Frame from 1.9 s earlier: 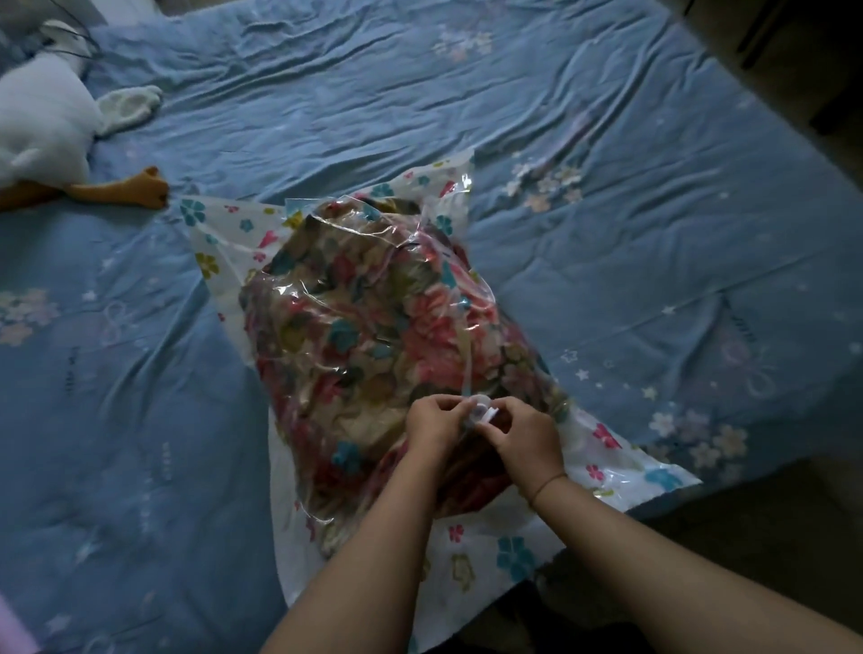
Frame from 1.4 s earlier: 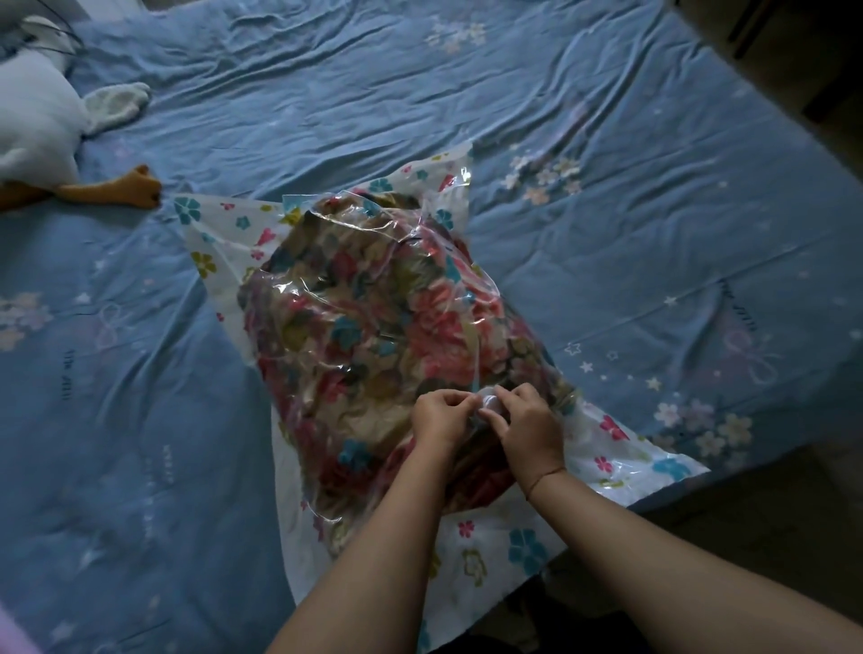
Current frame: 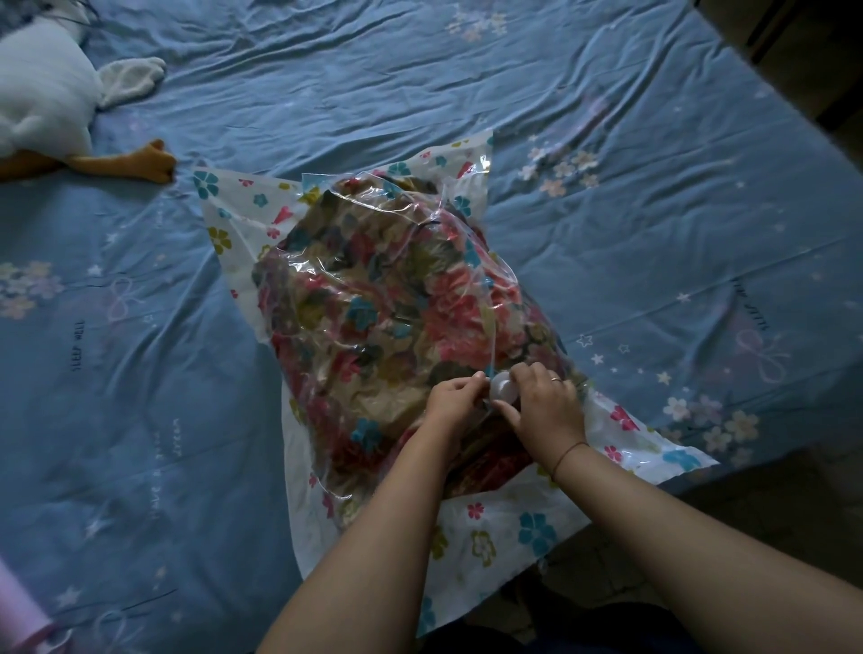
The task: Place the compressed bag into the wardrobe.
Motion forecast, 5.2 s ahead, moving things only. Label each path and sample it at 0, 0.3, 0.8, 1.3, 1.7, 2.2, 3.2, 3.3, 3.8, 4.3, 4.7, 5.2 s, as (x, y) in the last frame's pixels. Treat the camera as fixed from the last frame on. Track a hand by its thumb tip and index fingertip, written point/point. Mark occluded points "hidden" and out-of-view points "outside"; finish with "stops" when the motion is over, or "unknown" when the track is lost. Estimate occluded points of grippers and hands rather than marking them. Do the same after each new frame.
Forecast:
floral vacuum bag with quilt: (410, 348) (410, 350) (414, 351) (417, 356) (420, 356) (431, 359) hidden hidden hidden hidden hidden hidden
white round valve cap: (504, 387) (505, 388) (507, 388) (507, 390) (508, 390) (512, 390) (609, 462) hidden hidden hidden hidden hidden
left hand: (480, 372)/(494, 384) (478, 375)/(492, 384) (478, 375)/(493, 383) (478, 378)/(491, 386) (479, 378)/(492, 385) (486, 378)/(487, 378) outside outside unknown
right hand: (495, 401)/(516, 381) (496, 403)/(517, 380) (498, 401)/(520, 382) (497, 398)/(521, 380) (498, 395)/(513, 372) (494, 390)/(517, 368) outside outside unknown

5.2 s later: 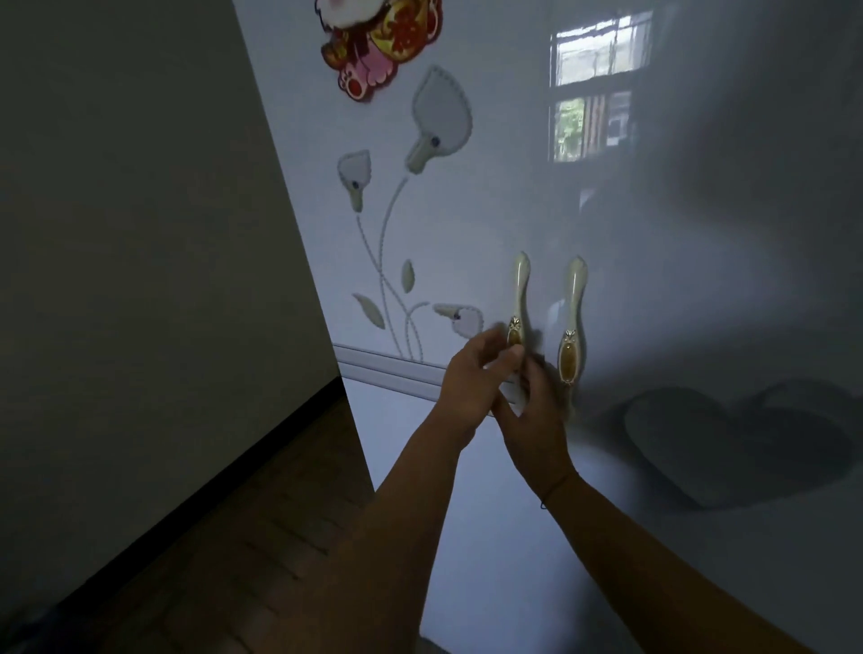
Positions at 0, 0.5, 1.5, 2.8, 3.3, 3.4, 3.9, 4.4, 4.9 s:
wardrobe door with flowers and rabbit sticker: (411, 310) (409, 342) (209, 387) (201, 371) (201, 371) hidden hidden hidden hidden
wardrobe door with heart decoration: (708, 351) (708, 351) (708, 351) (720, 422) outside outside outside outside hidden
left hand: (516, 348)/(510, 329) (441, 410)/(444, 406) (79, 446)/(82, 422) (541, 517)/(553, 483) outside outside unknown
right hand: (484, 377)/(505, 352) (464, 432)/(463, 432) (220, 467)/(260, 433) (547, 466)/(587, 437) outside unknown

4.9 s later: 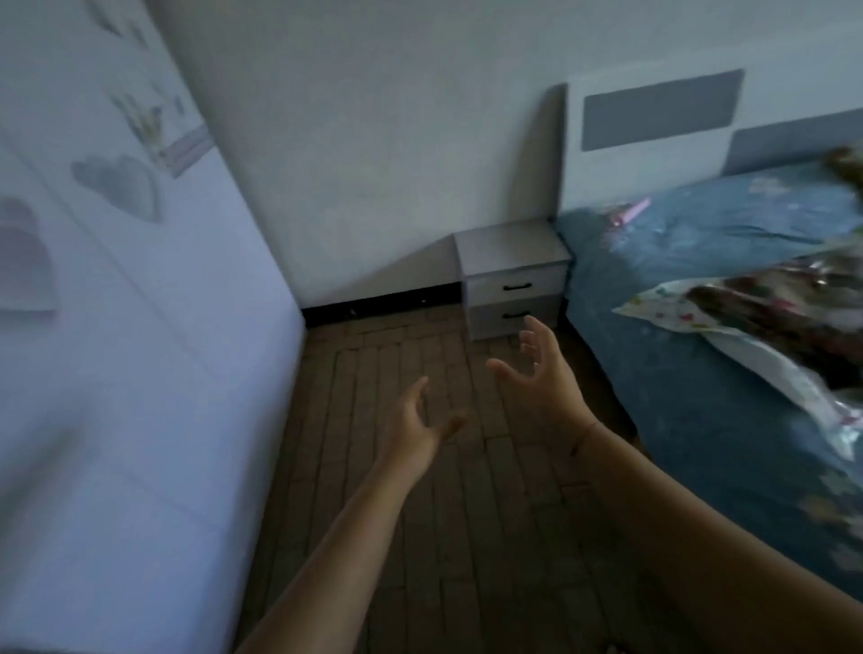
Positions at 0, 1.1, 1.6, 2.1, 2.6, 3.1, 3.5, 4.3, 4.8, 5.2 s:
floral vacuum bag with quilt: (789, 317) (789, 317) (834, 321) (809, 358) (803, 362) (844, 377) outside outside hidden hidden
white round valve cap: hidden (850, 324) (850, 324) (850, 324) (860, 328) (854, 323) outside outside outside outside
left hand: (472, 410)/(425, 376) (796, 246)/(767, 234) (826, 238)/(795, 231) (828, 268)/(783, 258) (830, 273)/(782, 274) outside/(861, 270) outside unknown
right hand: (487, 361)/(527, 313) outside outside outside outside outside outside unknown

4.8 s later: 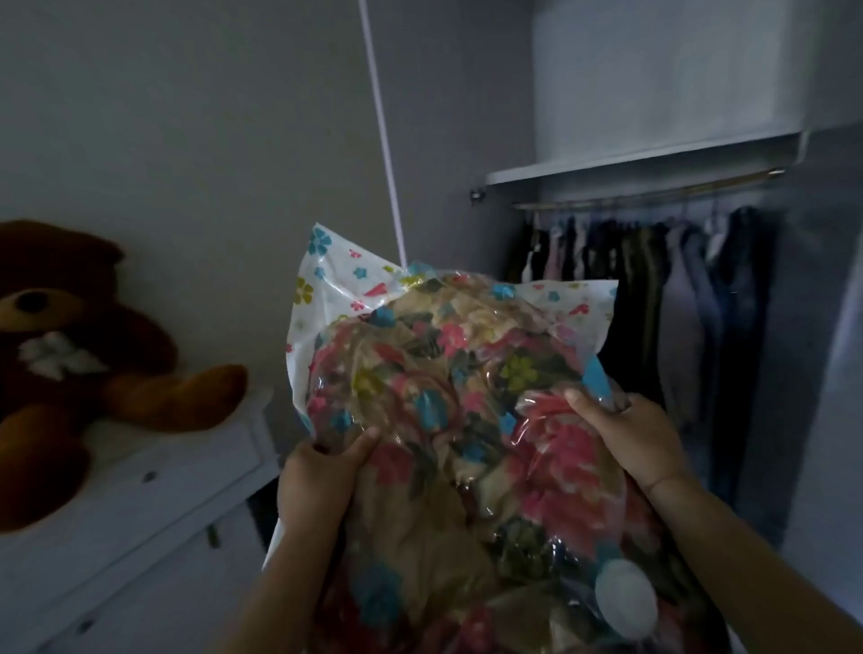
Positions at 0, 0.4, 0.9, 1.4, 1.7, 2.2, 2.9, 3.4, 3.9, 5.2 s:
floral vacuum bag with quilt: (475, 472) (531, 327) (552, 200) (582, 146) (598, 128) (607, 130) (592, 141) (587, 127) (585, 121) (601, 117)
white round valve cap: (626, 599) (670, 432) (675, 254) (705, 154) (713, 118) (712, 71) (676, 57) (669, 49) (668, 56) (700, 45)
left hand: (380, 424)/(347, 449) (462, 279)/(435, 300) (495, 151)/(475, 172) (529, 102)/(514, 116) (543, 102)/(530, 111) (595, 137)/(607, 108) (581, 108)/(595, 112) (561, 139)/(572, 108) (588, 136)/(598, 100) (595, 120)/(589, 112)
right hand: (566, 390)/(588, 415) (626, 253)/(637, 281) (623, 106)/(651, 127) (643, 46)/(676, 57) (643, 33)/(676, 36) (653, 43)/(688, 41) (582, 142)/(603, 99) (613, 81)/(621, 76) (578, 128)/(605, 80) (619, 144)/(636, 79)

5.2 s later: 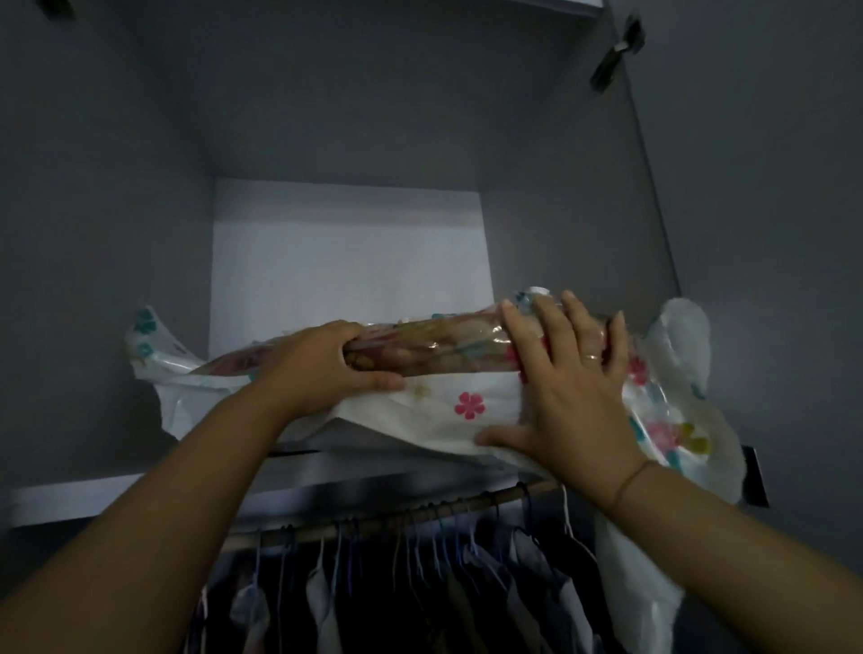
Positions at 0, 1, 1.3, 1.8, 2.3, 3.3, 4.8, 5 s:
floral vacuum bag with quilt: (445, 375) (403, 378) (404, 379) (405, 379) (477, 402) stops
left hand: (414, 378)/(376, 357) (331, 389)/(311, 337) (355, 384)/(330, 344) (357, 397)/(322, 352) (260, 643)/(193, 564) unknown
right hand: (471, 443)/(505, 308) (448, 368)/(472, 310) (452, 370)/(471, 321) (449, 383)/(478, 335) (309, 634)/(381, 516) unknown

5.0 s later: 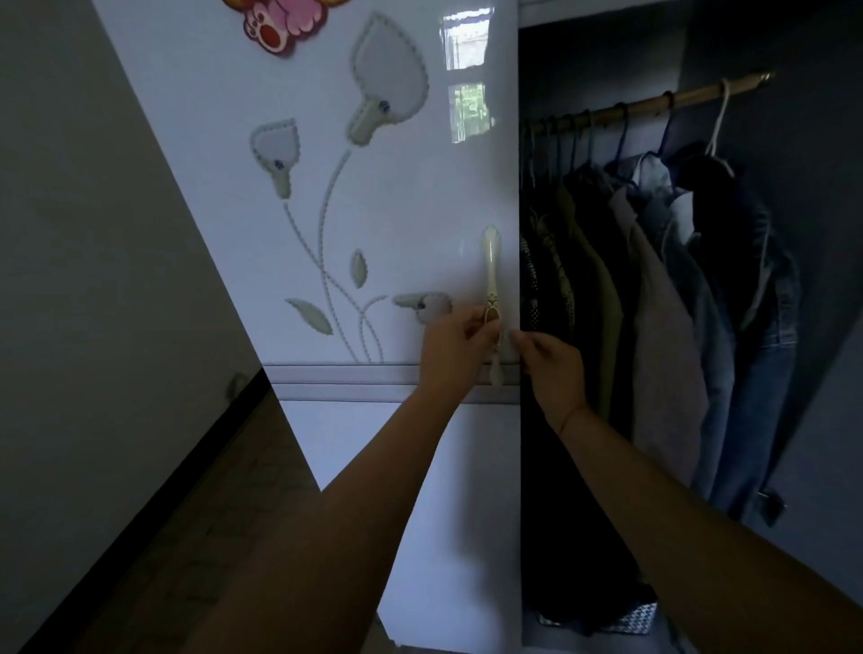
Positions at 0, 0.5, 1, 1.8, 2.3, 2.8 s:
wardrobe door with flowers and rabbit sticker: (391, 303) (435, 371) stops
wardrobe door with heart decoration: (823, 499) (823, 499) (823, 499) outside (700, 364) (675, 326)
left hand: (492, 323)/(495, 324) (545, 397)/(523, 361) outside outside (603, 342)/(524, 283) (517, 309)/(463, 243)
right hand: (513, 333)/(509, 335) (619, 394)/(645, 367) unknown

